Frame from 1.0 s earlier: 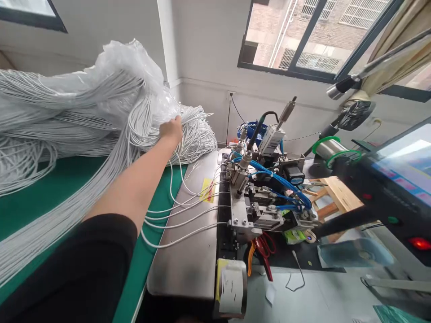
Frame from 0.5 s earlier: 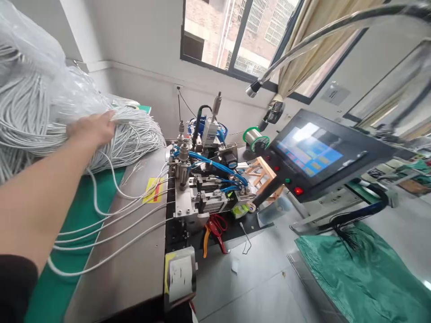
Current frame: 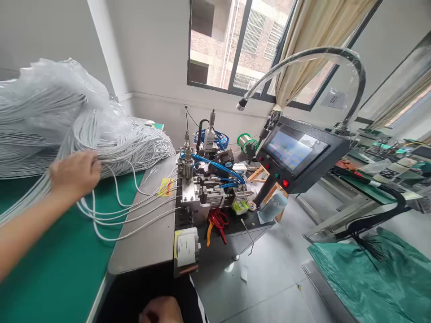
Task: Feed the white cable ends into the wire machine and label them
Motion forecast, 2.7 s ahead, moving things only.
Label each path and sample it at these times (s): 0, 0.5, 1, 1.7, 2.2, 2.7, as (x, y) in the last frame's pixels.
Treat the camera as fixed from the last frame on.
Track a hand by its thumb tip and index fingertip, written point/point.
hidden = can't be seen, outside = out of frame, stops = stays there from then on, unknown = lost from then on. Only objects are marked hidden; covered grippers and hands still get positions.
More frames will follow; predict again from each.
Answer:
bundle of long white cables: (39, 190) outside (15, 214) outside outside outside
left hand: (95, 163)/(91, 151) (45, 215)/(4, 206) (56, 185)/(42, 173) (49, 210)/(31, 217) outside unknown
right hand: outside/(136, 321) (136, 313)/outside (135, 310)/outside (140, 315)/outside outside outside

